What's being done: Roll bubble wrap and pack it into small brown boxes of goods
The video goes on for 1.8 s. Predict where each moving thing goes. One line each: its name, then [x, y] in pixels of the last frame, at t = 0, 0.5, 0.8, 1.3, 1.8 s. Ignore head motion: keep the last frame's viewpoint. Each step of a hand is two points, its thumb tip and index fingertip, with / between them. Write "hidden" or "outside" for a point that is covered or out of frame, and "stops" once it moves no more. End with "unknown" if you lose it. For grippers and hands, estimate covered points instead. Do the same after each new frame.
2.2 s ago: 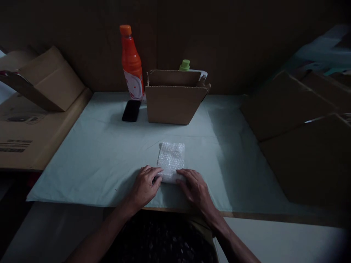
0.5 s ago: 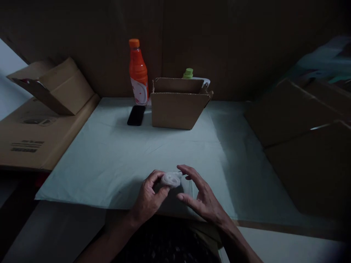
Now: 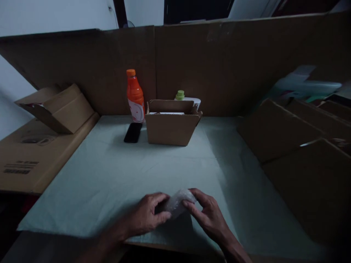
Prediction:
bubble wrap piece: [179, 202] [189, 200] [218, 192] [197, 145] [194, 141]
small brown box with white carton: [171, 124] [174, 124] [168, 144] [160, 161] [160, 159]
left hand: [167, 207]/[170, 200] [160, 122]/[164, 119] [151, 148]/[157, 148] [138, 175]/[148, 167] [137, 175]/[146, 165]
right hand: [185, 198]/[186, 201] [200, 198]/[199, 199] [230, 192]/[228, 187] [208, 139]/[212, 134] [196, 137]/[194, 128]

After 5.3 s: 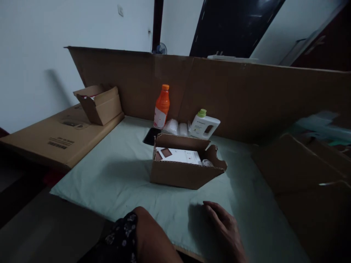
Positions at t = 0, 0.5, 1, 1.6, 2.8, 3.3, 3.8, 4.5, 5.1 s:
small brown box with white carton: [184, 164] [184, 164] [184, 164] [199, 168] [288, 171] [288, 169] [289, 168] [286, 169] [284, 168]
right hand: [205, 206]/[202, 204] [205, 206]/[200, 204] [217, 205]/[211, 202] [213, 189]/[213, 185] [265, 203]/[269, 194] [302, 200]/[309, 183] [288, 187]/[288, 173] [274, 205]/[272, 197] [264, 205]/[266, 193]

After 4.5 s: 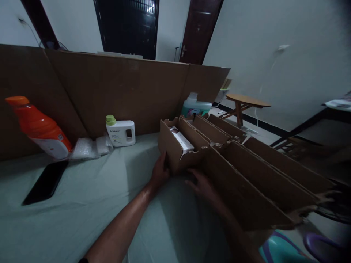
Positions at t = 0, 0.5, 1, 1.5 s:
right hand: [187, 179]/[185, 171] [184, 181]/[183, 168] [182, 184]/[180, 170] [181, 184]/[177, 175]

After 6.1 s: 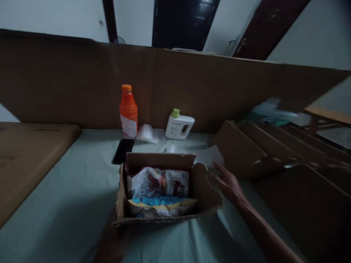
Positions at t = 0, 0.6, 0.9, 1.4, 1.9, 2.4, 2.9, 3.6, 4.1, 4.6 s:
small brown box with snack packets: [163, 191] [162, 196] [170, 163] [170, 160] stops
bubble wrap piece: hidden [241, 184] [241, 184] [223, 178] [254, 223] outside outside outside [186, 254] [184, 246]
left hand: [135, 220]/[131, 210] [134, 220]/[127, 205] [148, 185]/[139, 173] [144, 197]/[133, 179] [145, 197]/[134, 181] outside outside outside outside/[167, 250] [166, 243]/[168, 224]

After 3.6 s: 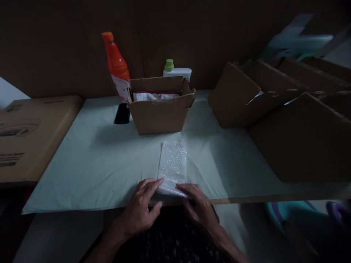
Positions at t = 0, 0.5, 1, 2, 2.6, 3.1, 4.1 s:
bubble wrap piece: [172, 170] [171, 167] [171, 163] [166, 182] [181, 162] [155, 94] [156, 103]
left hand: [158, 199]/[163, 180] [160, 183]/[162, 172] [162, 169]/[163, 159] [157, 183]/[157, 164] [145, 117]/[145, 103] [141, 124]/[146, 120] [142, 117]/[135, 107]
right hand: [183, 195]/[176, 186] [181, 195]/[174, 187] [181, 179]/[177, 169] [173, 185]/[173, 178] [191, 162]/[188, 161] [164, 94]/[163, 93] [182, 121]/[184, 111]

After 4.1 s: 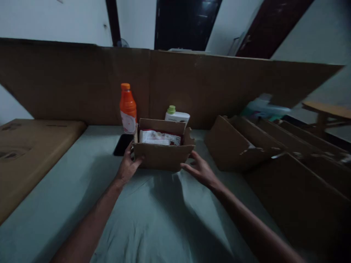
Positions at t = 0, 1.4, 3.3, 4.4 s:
small brown box with snack packets: [162, 146] [200, 196] [270, 195] [270, 195]
bubble wrap piece: [157, 142] [157, 142] [278, 175] [182, 170]
left hand: [143, 155]/[137, 143] [173, 212]/[169, 197] outside [181, 171]/[184, 171]
right hand: [182, 164]/[183, 153] [237, 241]/[239, 236] [282, 188]/[279, 184] [187, 174]/[191, 182]

